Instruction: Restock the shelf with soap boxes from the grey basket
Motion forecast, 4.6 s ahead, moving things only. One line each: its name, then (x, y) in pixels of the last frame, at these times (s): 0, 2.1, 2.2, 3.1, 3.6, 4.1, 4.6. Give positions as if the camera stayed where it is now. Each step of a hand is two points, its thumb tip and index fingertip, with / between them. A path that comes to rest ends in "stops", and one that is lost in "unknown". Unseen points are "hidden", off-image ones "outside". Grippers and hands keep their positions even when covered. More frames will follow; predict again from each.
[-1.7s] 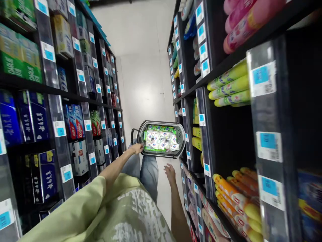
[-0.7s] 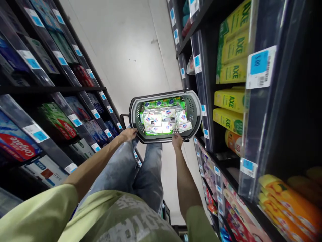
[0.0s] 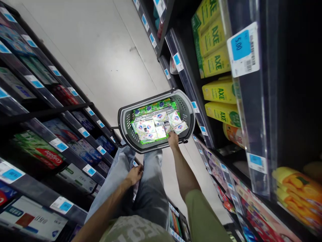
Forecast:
green soap pack: (163, 140) hidden hidden hidden outside hidden outside

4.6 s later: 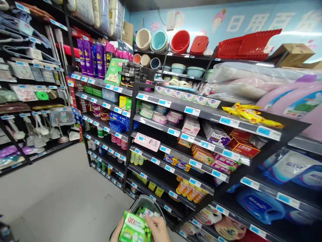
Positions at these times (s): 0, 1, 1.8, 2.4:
green soap pack: (135, 229) (134, 227) (139, 232) (162, 190)
left hand: (126, 215)/(130, 211) (122, 219)/(125, 210) (139, 240)/(136, 223) (140, 229)/(143, 216)
right hand: (146, 214)/(155, 228) (145, 224)/(140, 220) (145, 241)/(148, 215) (171, 191)/(162, 185)

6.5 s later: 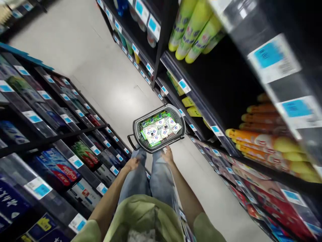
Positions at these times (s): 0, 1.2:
left hand: (139, 161)/(141, 160) (145, 145)/(147, 145)
right hand: (161, 152)/(165, 146) (163, 138)/(167, 131)

